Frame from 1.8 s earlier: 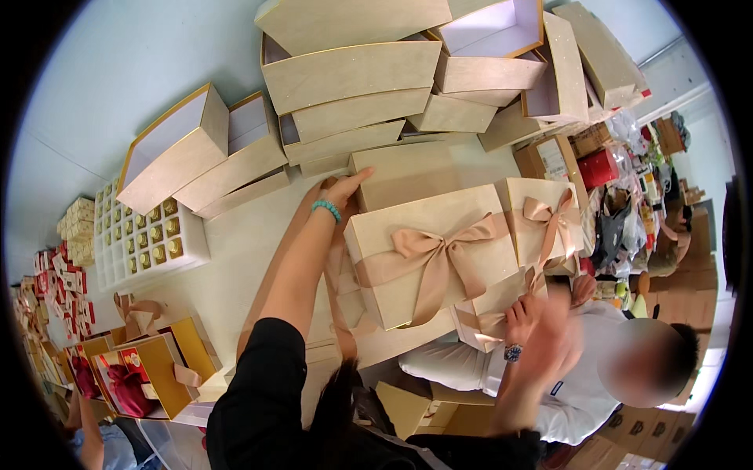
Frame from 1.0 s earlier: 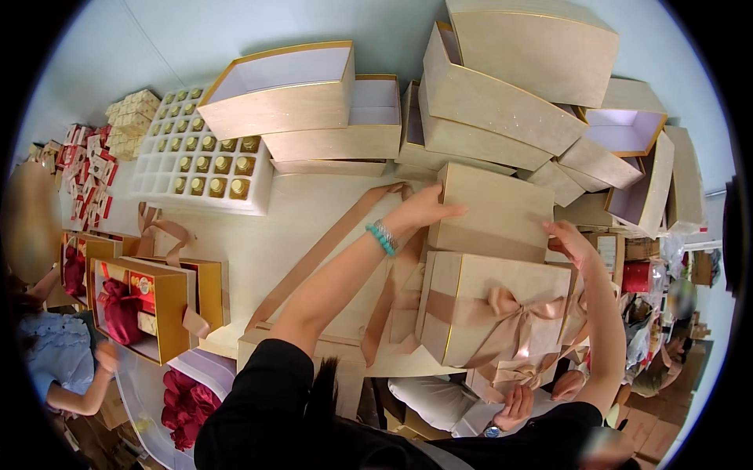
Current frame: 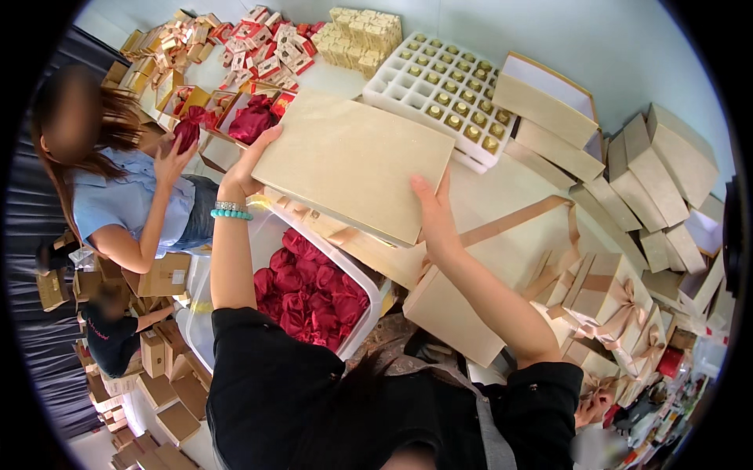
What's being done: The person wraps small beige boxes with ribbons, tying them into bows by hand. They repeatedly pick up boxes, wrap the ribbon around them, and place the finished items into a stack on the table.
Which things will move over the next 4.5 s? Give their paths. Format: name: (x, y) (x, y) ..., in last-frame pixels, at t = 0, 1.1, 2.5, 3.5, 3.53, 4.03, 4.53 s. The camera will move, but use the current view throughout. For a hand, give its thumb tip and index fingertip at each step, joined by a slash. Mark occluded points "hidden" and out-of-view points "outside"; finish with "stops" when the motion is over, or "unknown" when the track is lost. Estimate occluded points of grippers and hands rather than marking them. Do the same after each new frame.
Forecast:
beige box lid: (353, 162) (473, 163) (520, 209) stops
closed beige gift box: (453, 315) (453, 315) (453, 315) (450, 290) (453, 292) stops
champagne satin ribbon: (547, 206) (547, 206) (547, 206) (547, 206) (547, 206) (537, 290) (535, 299)
left hand: (276, 126)/(290, 133) (353, 122)/(372, 128) (459, 233)/(451, 213) (411, 244)/(409, 249) (415, 243)/(411, 248) (410, 268)/(411, 272) (374, 280)/(381, 288)
right hand: (417, 174)/(439, 162) (544, 213)/(543, 189) (554, 291)/(552, 279) (506, 290)/(498, 295) (510, 293)/(502, 296) (549, 329)/(542, 339) (541, 337)/(538, 343)

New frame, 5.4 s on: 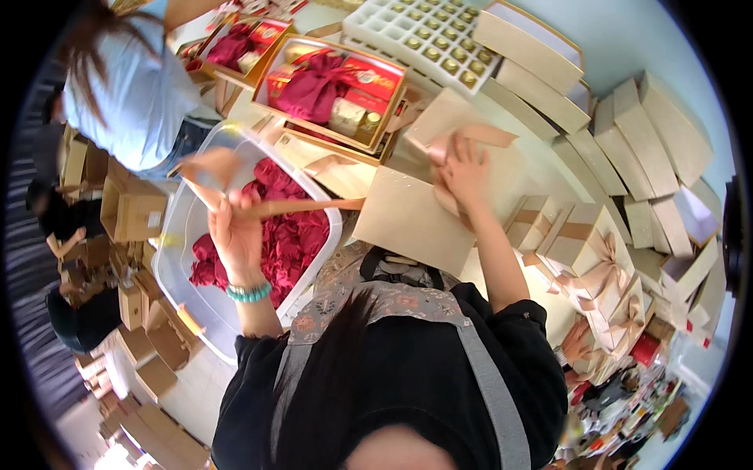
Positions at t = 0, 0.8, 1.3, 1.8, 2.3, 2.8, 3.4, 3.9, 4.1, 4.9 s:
champagne satin ribbon: (306, 206) (525, 306) (522, 289) (533, 304) (469, 138) (499, 201) (452, 189) (416, 224) (416, 220) (404, 214)
left hand: (225, 204)/(227, 194) (153, 28)/outside (121, 74)/(115, 41) unknown
right hand: (444, 166)/(451, 155) (618, 382)/(627, 374) (679, 344)/(680, 343) (611, 424)/(618, 408) (460, 125)/(482, 110) (496, 177)/(486, 160) (462, 166)/(448, 147) (469, 240)/(470, 217) (451, 229)/(450, 216) (413, 226)/(418, 223)

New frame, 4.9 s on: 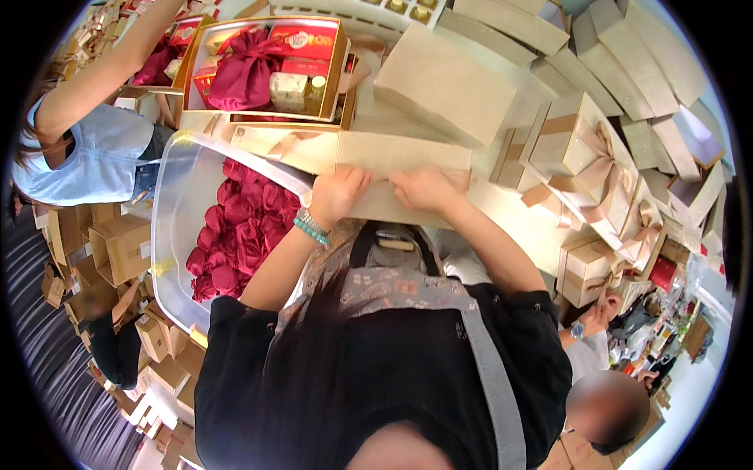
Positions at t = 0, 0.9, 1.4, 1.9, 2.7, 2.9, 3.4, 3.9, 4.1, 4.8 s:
champagne satin ribbon: (381, 177) (395, 178) (407, 176) (414, 175) (404, 184) (406, 182) (406, 173) stops
left hand: (366, 177)/(357, 179) (382, 193)/(377, 183) (389, 193)/(393, 187) (398, 181)/(400, 177) (397, 172)/(405, 166) (395, 176)/(402, 170) (395, 180)/(394, 152) (393, 168)/(391, 162) (372, 164)/(367, 159) (360, 162)/(354, 158)
right hand: (395, 187)/(400, 183) (407, 174)/(406, 175) (418, 171)/(414, 170) (438, 131)/(433, 127) (394, 210)/(401, 207) (408, 187)/(412, 173) (411, 169)/(418, 166) (422, 180)/(425, 169) (442, 171)/(446, 167) (445, 166)/(448, 163)

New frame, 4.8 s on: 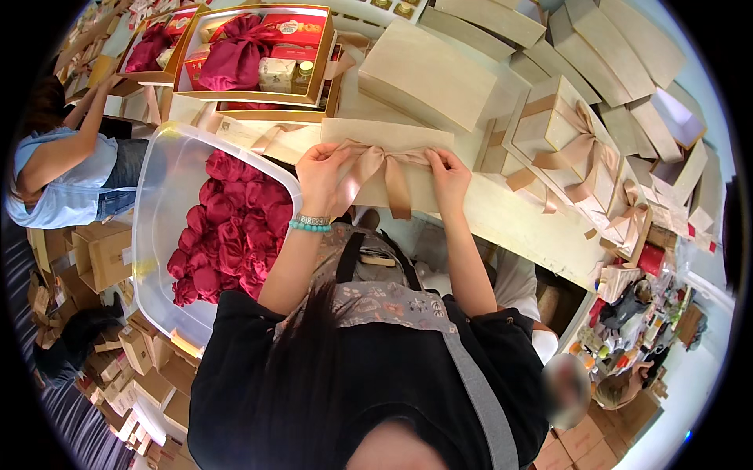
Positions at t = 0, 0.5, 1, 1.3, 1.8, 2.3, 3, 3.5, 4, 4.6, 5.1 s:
beige box lid: (426, 73) (426, 73) (426, 73) (426, 73) (427, 74) (398, 199) (403, 178) stops
closed beige gift box: (386, 164) (385, 166) (515, 226) (564, 242) (579, 257) stops
champagne satin ribbon: (386, 156) (387, 158) (520, 230) (575, 248) (590, 265) stops
champagne satin ribbon: hidden hidden hidden hidden (346, 38) (346, 38) (420, 134) (257, 132) (467, 79) (408, 102) (415, 155)
left hand: (345, 149)/(339, 146) (328, 152)/(315, 141) (460, 222)/(458, 212) (447, 160)/(450, 134) (389, 67)/(367, 68) (345, 154)/(346, 167) (165, 135)/(149, 98) unknown
right hand: (429, 153)/(432, 152) (427, 161)/(451, 148) (453, 228)/(487, 220) (528, 246)/(555, 242) (468, 94)/(469, 97) (459, 186)/(463, 185) (647, 272)/(625, 262) (544, 173)/(534, 171) (611, 113)/(554, 86) (544, 183)/(581, 156) (512, 163)/(512, 145)

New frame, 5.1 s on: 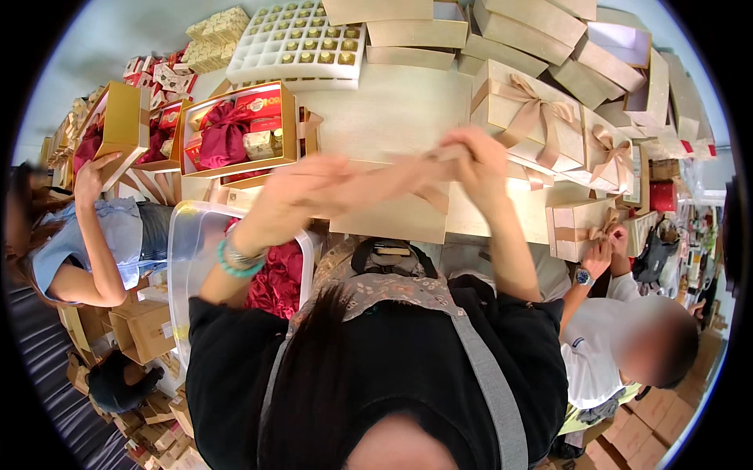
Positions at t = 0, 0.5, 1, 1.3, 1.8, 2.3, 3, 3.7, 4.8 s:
champagne satin ribbon: (388, 179) (394, 196) (376, 202) (371, 203) (369, 201) (371, 204) (390, 200) (401, 202) (402, 196)
left hand: (326, 198)/(328, 198) (351, 218)/(346, 207) (356, 209)/(352, 211) (349, 213)/(342, 208) (357, 223)/(347, 203) (358, 223)/(361, 224) (382, 199)/(380, 194) (388, 205)/(395, 201) (393, 192)/(398, 188)
right hand: (458, 156)/(450, 141) (430, 196)/(427, 180) (393, 177)/(393, 179) (383, 206)/(385, 206) (382, 207)/(384, 205) (380, 210)/(384, 206) (396, 190)/(398, 193) (435, 179)/(429, 171) (408, 204)/(410, 197)

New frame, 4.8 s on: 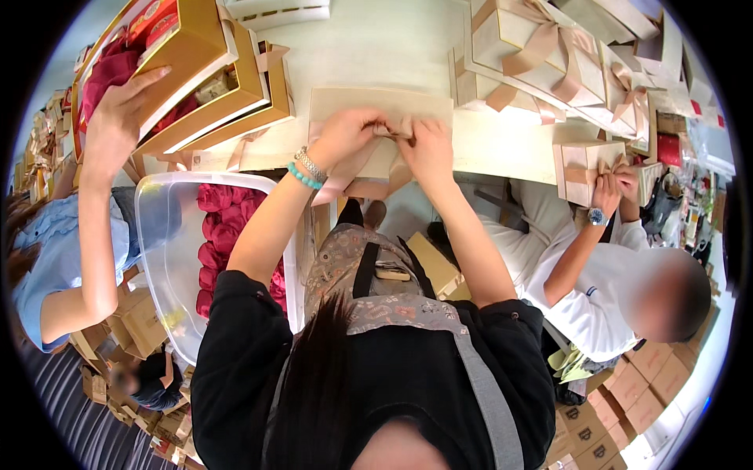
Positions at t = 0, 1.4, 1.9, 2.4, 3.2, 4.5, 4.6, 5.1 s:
beige box lid: (380, 132) (380, 132) (380, 132) (380, 132) (535, 153) (471, 3) stops
champagne satin ribbon: (389, 132) (378, 119) (379, 120) (379, 125) (542, 162) hidden hidden (576, 130)
gold box filled with gifts: (224, 94) (224, 94) (224, 94) (224, 94) (224, 94) (389, 86) (385, 79) hidden
beige box lid: hidden hidden hidden hidden outside outside outside (378, 81)
left hand: (379, 126)/(385, 122) (343, 110)/(335, 110) (333, 100)/(335, 95) (351, 110)/(345, 109) (443, 147)/(446, 131) (363, 140)/(350, 97) (348, 121)/(319, 81) (294, 32)/(314, 35)
right hand: (399, 139)/(401, 131) (421, 120)/(431, 131) (421, 119)/(429, 128) (422, 119)/(429, 131) (492, 175)/(517, 151) outside outside (487, 71)/(470, 64)

